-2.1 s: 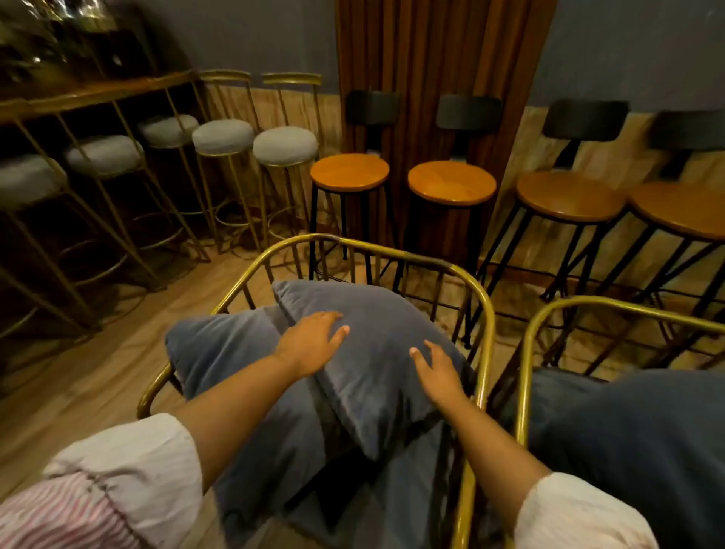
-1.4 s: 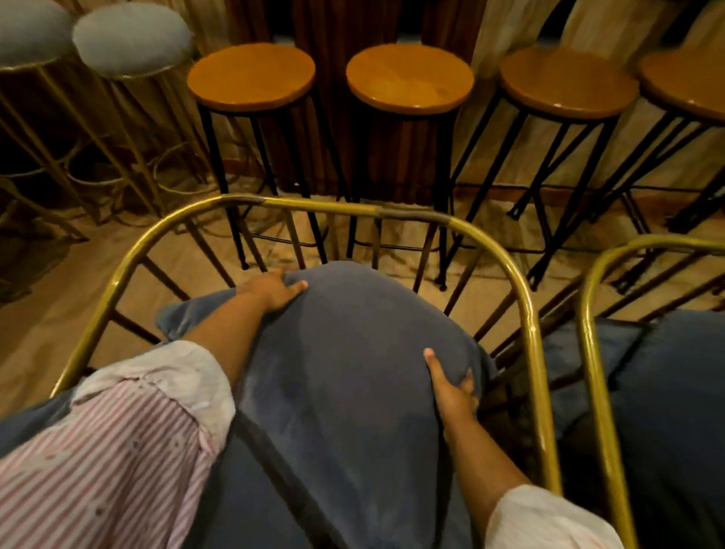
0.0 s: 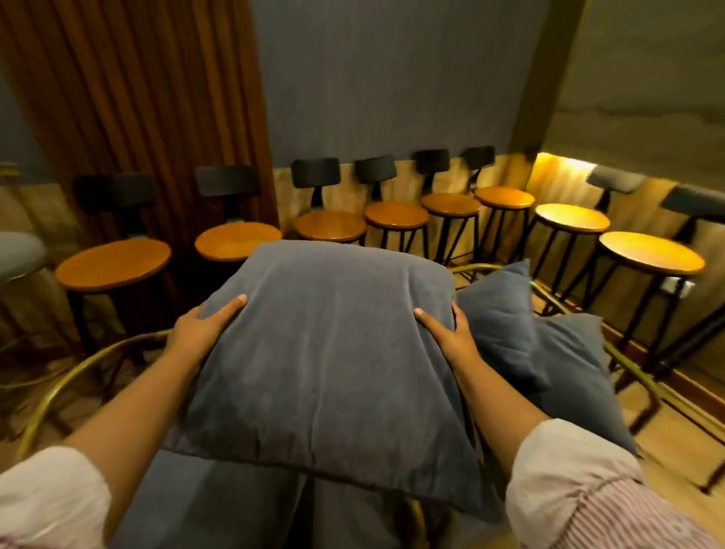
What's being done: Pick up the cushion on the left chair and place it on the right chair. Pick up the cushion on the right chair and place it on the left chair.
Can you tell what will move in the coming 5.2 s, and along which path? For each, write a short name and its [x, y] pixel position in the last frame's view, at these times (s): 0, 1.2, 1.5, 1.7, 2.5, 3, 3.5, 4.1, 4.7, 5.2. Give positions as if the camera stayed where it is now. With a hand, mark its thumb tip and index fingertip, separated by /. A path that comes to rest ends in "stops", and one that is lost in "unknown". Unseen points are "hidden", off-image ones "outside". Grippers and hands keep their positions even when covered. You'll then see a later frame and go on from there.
grey-blue velvet cushion: [334, 368] [553, 299] [555, 311] [561, 312] [600, 309] stops
grey-blue velvet cushion: [204, 498] [204, 498] [204, 498] [204, 498] [204, 498] [204, 498] outside outside [231, 528] [231, 531]
left hand: [248, 293]/[225, 300] [523, 274]/[490, 259] [529, 293]/[498, 274] [531, 294]/[500, 274] [495, 322]/[463, 303] [267, 494]/[214, 487] outside [82, 514]/[30, 524] outside outside
right hand: [417, 306]/[451, 298] [592, 289]/[612, 292] [597, 310]/[615, 311] [598, 312]/[618, 313] [538, 311]/[533, 297] [330, 422]/[322, 399] [242, 469]/[271, 459] [245, 488]/[285, 482] [282, 449]/[309, 428] [280, 455]/[307, 433]

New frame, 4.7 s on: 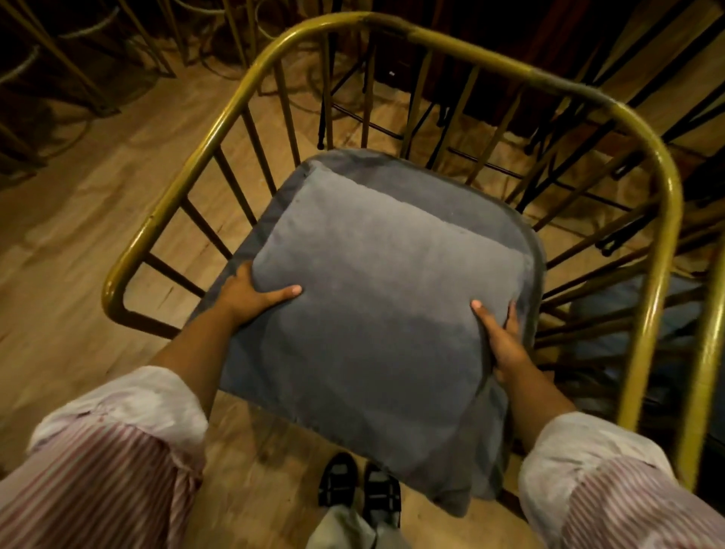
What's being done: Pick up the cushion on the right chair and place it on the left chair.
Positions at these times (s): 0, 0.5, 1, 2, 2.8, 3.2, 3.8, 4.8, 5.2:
grey-blue velvet cushion: [374, 323] [373, 327] [370, 336] [397, 273] stops
left hand: [304, 288]/[261, 262] [298, 290]/[260, 245] [296, 310]/[253, 263] unknown
right hand: [472, 299]/[510, 297] [475, 311]/[506, 301] [464, 326]/[501, 326] unknown

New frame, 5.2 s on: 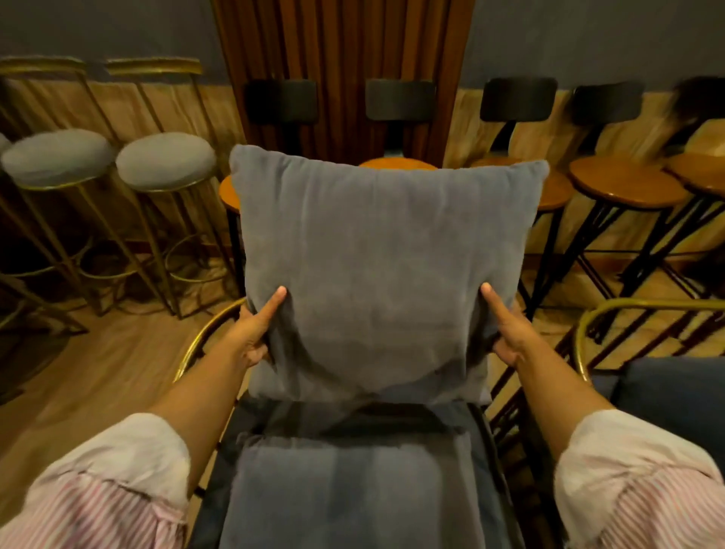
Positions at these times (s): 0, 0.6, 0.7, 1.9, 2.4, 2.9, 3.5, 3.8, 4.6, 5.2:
grey-blue velvet cushion: [379, 283] [361, 336] [362, 336] [367, 321] stops
grey-blue velvet cushion: [674, 402] [674, 402] [674, 402] [674, 402] outside outside outside outside outside outside
left hand: [286, 289]/[262, 296] [301, 332]/[265, 340] [302, 330]/[264, 341] outside outside/[723, 412] [699, 397]/[660, 416] outside outside outside/[456, 540] outside
right hand: [487, 282]/[487, 274] [427, 334]/[442, 337] [430, 341]/[445, 342] outside outside outside outside outside outside outside/[463, 508]

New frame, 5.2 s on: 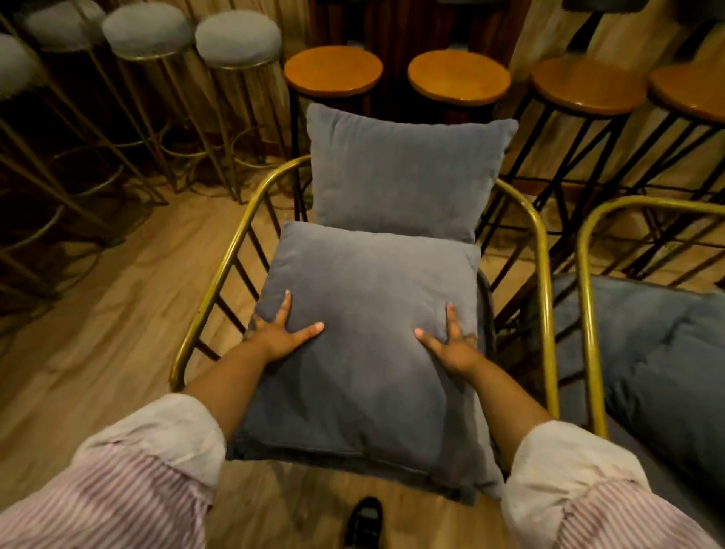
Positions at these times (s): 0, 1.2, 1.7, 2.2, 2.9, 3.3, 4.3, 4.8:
grey-blue velvet cushion: [368, 351] [532, 336] [532, 336] [532, 336] [532, 336] [532, 336] [532, 336] [373, 336]
grey-blue velvet cushion: [674, 379] [674, 379] [693, 437] [675, 450] [644, 419] [639, 428] [671, 363] [671, 363]
left hand: [325, 322]/[281, 291] outside outside/[723, 361] outside/[692, 346] [707, 381]/[636, 360] [688, 397]/[636, 379] [444, 322]/[405, 302] [306, 273]/[270, 276]
right hand: [416, 331]/[451, 305] outside outside outside outside outside [514, 319]/[513, 315] [431, 298]/[471, 290]

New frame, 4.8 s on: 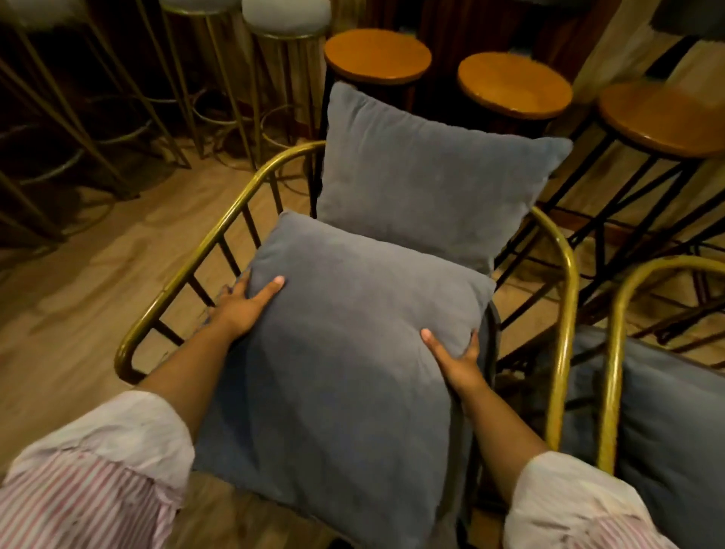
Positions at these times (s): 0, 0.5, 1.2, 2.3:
grey-blue velvet cushion: [340, 368] [345, 391] outside outside
left hand: [283, 274]/[248, 268] [261, 262]/[222, 266] outside/[615, 297] outside
right hand: [425, 332]/[475, 330] [462, 335]/[479, 335] outside outside

